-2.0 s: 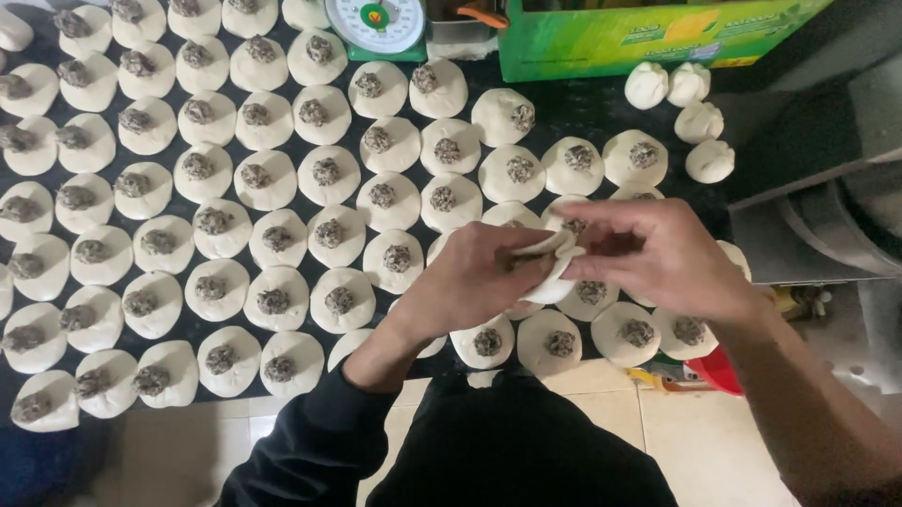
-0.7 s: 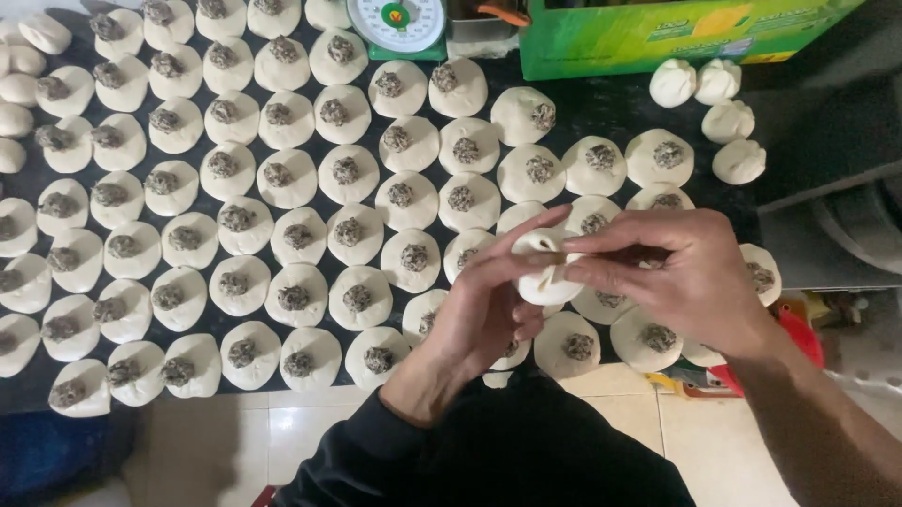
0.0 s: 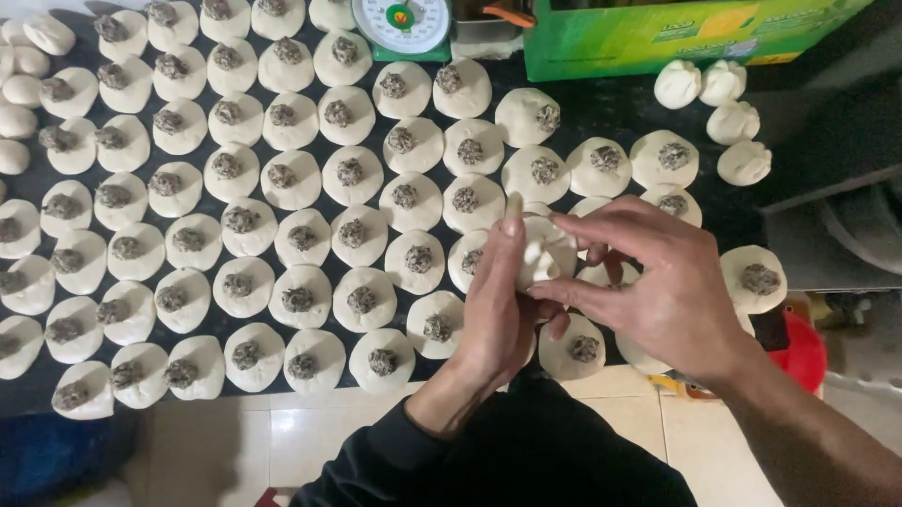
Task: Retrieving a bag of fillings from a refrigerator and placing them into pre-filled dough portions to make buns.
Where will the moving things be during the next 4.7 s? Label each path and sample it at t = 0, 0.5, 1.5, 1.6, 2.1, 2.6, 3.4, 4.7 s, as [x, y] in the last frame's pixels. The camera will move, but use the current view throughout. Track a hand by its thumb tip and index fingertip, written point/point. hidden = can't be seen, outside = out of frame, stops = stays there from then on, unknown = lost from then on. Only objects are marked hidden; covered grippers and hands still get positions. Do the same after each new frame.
white filled dough bun: [544, 253] [592, 219] [633, 85] stops
white filled dough bun: [599, 166] [599, 166] [611, 166] [608, 168] [612, 31] [335, 205] [360, 193] [531, 245]
peeled quail egg: hidden hidden hidden hidden hidden hidden [385, 175] [541, 234]
left hand: [514, 223]/[548, 218] [527, 206]/[551, 196] [625, 180]/[598, 145] [616, 190]/[597, 164] [606, 32]/[601, 4] [328, 176]/[361, 174] [367, 167]/[397, 166] [555, 241]/[558, 235]
right hand: [547, 297]/[557, 222] [606, 226]/[603, 204] [714, 158]/[706, 137] [711, 167]/[702, 145] [717, 96]/[710, 73] outside [394, 183]/[380, 155] [589, 256]/[580, 220]

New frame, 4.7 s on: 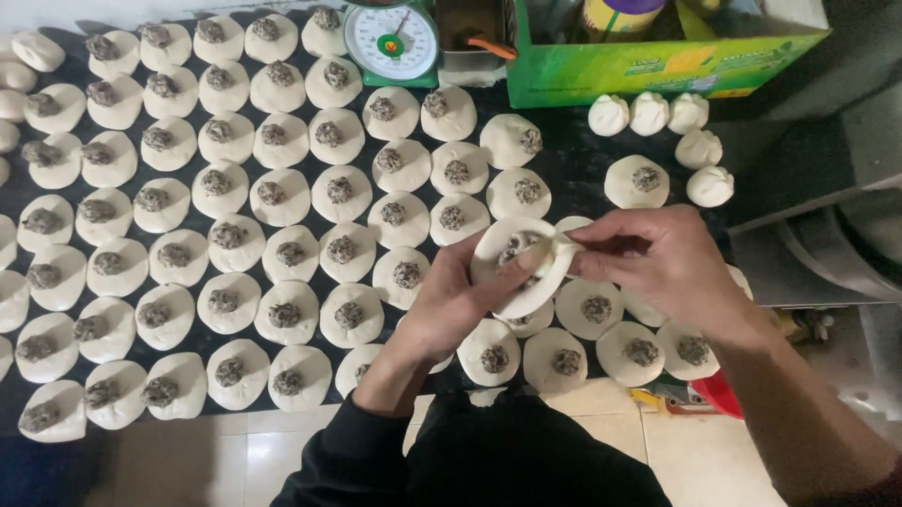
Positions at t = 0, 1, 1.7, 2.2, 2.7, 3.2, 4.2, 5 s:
white filled dough bun: [520, 265] [528, 259] [544, 248] [521, 266] [512, 257] [608, 260] [705, 177] hidden
white filled dough bun: [637, 183] [637, 183] [637, 183] [637, 183] [637, 183] [637, 183] [623, 119] [346, 224]
left hand: [542, 261]/[544, 256] [532, 254]/[545, 227] [489, 242]/[535, 213] [535, 265]/[548, 228] [472, 208]/[532, 232] [588, 202]/[623, 234] [648, 139]/[614, 101] [336, 202]/[357, 196]
right hand: [573, 276]/[564, 242] [567, 270]/[567, 241] [570, 261]/[574, 231] [542, 292]/[538, 260] [533, 320]/[524, 222] [622, 279]/[627, 260] [705, 179]/[715, 172] outside

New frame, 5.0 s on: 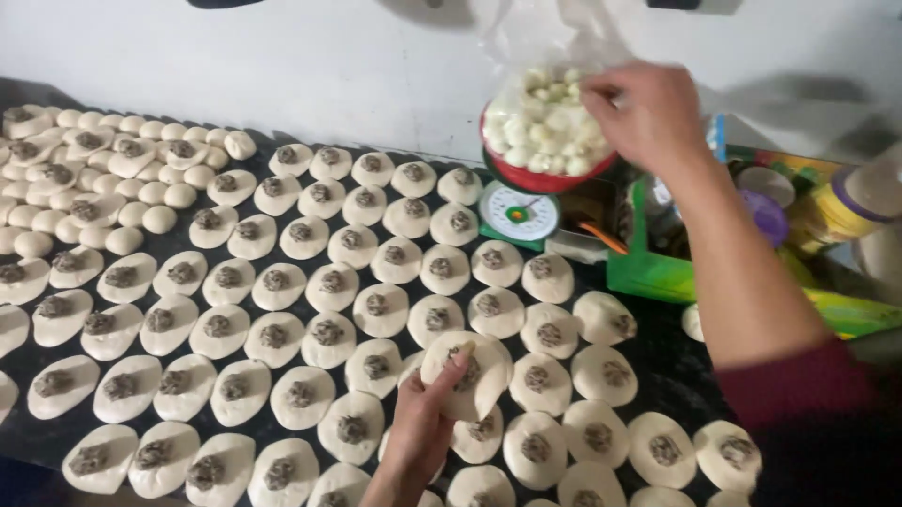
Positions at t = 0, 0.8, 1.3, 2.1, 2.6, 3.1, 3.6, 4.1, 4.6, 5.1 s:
white filled dough bun: [465, 375] [438, 368] [551, 385] [618, 440] [642, 478] [664, 484] [661, 471] [676, 479] [651, 501] [647, 477]
peeled quail egg: hidden [578, 65] [549, 375] [622, 424] hidden hidden hidden hidden hidden hidden
left hand: [465, 354]/[478, 348] [432, 347]/[451, 345] [573, 374]/[565, 370] [652, 437]/[633, 418] [690, 475]/[684, 453] [676, 482]/[682, 450] [667, 461]/[679, 431] [640, 470]/[660, 432] [649, 485]/[674, 473] [622, 420]/[661, 454]
right hand: [589, 99]/[588, 94] [566, 82]/[575, 65] [564, 392]/[569, 330] [666, 463]/[667, 441] [674, 497]/[671, 452] [673, 501]/[669, 462] [671, 493]/[674, 471] [694, 487]/[700, 463] outside/[657, 496] outside/[649, 441]

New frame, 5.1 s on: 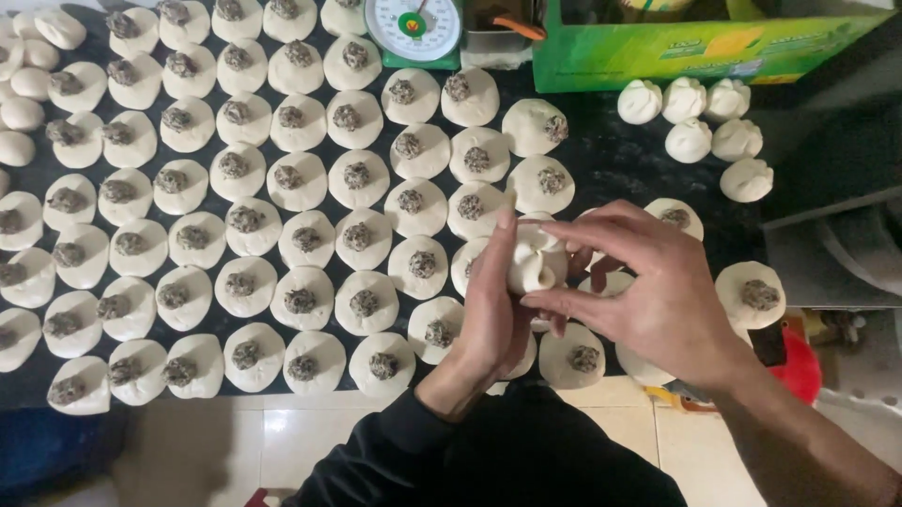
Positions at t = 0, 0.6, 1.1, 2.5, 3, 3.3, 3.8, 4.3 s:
white filled dough bun: [537, 261] [627, 187] [652, 142] [595, 104] stops
white filled dough bun: [534, 127] [534, 127] [538, 137] [377, 189] [314, 234] [314, 225] [413, 205] [470, 226]
peeled quail egg: hidden hidden hidden hidden hidden hidden [457, 165] [488, 208]
left hand: [509, 213]/[559, 237] [550, 153]/[530, 149] [564, 131]/[521, 105] [376, 164]/[384, 160] [294, 205]/[323, 203] [284, 194]/[320, 196] [414, 177]/[426, 174] [469, 202]/[487, 205]
right hand: [536, 310]/[541, 227] [630, 197]/[638, 183] [649, 146]/[657, 130] outside outside outside [450, 183]/[452, 146] [486, 227]/[492, 191]

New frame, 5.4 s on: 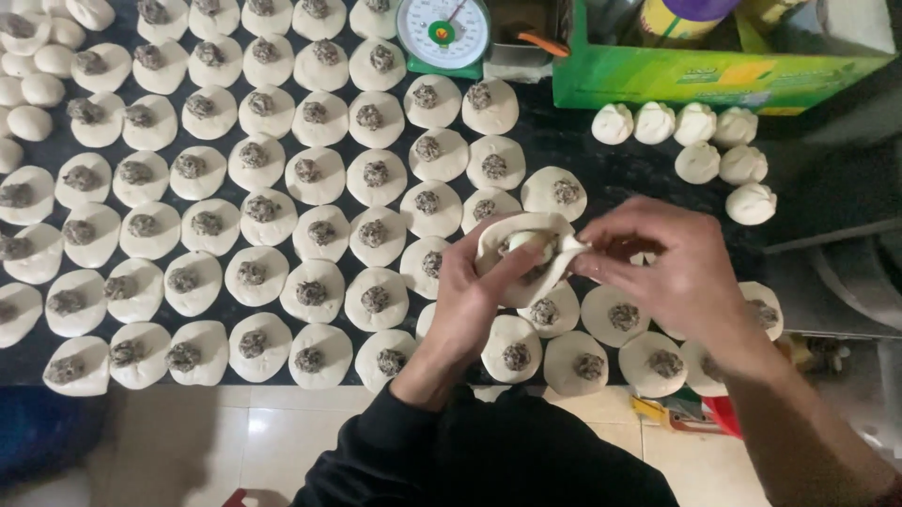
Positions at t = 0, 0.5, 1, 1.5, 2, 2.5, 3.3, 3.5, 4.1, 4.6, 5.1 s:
white filled dough bun: [526, 258] [551, 279] [564, 278] [555, 267] [559, 267] [540, 282] [528, 257] [567, 170] [570, 121] stops
white filled dough bun: [555, 194] [555, 194] [555, 194] [555, 194] [555, 194] [555, 194] [555, 194] [555, 194] [559, 200] [558, 208] [392, 206]
left hand: [543, 244]/[549, 226] [570, 266]/[585, 257] [568, 273]/[586, 249] [560, 255]/[584, 235] [538, 269]/[561, 232] [517, 266]/[566, 236] [497, 204]/[538, 220] [488, 172]/[488, 180] [578, 187]/[555, 170] [569, 216]/[569, 184] [384, 167]/[407, 177]
right hand: [574, 276]/[573, 230] [585, 293]/[574, 234] [578, 288]/[573, 238] [576, 279]/[577, 255] [589, 285]/[590, 253] [558, 301]/[556, 267] [545, 271]/[543, 248] [571, 176]/[579, 164] [588, 121]/[584, 107] [626, 144]/[615, 127] outside

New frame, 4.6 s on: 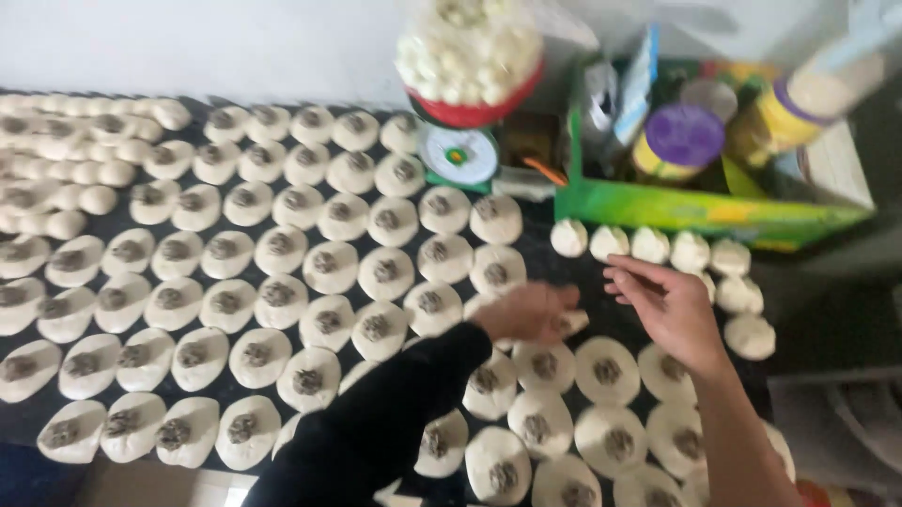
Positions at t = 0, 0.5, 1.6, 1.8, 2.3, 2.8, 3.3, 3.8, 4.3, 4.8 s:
white filled dough bun: [558, 321] [402, 318] [484, 329] [494, 333] [534, 372] [550, 401] [554, 400] [558, 390] [564, 403] [552, 409]
peeled quail egg: hidden hidden [472, 323] [481, 321] [527, 369] [552, 393] hidden hidden hidden hidden
left hand: [568, 330]/[569, 298] [388, 282]/[411, 287] [496, 314]/[496, 313] [500, 311]/[504, 318] [544, 375]/[553, 348] [568, 401]/[582, 381] [566, 401]/[585, 386] [560, 384]/[588, 377] [552, 405]/[578, 365] [514, 382]/[572, 368]
right hand: [617, 274]/[608, 257] [484, 25]/[483, 22] [506, 344]/[505, 286] [549, 357]/[531, 337] [584, 399]/[581, 367] [589, 431]/[580, 380] [580, 436]/[576, 385] [573, 427]/[575, 385] [582, 422]/[582, 390] [568, 429]/[568, 399]

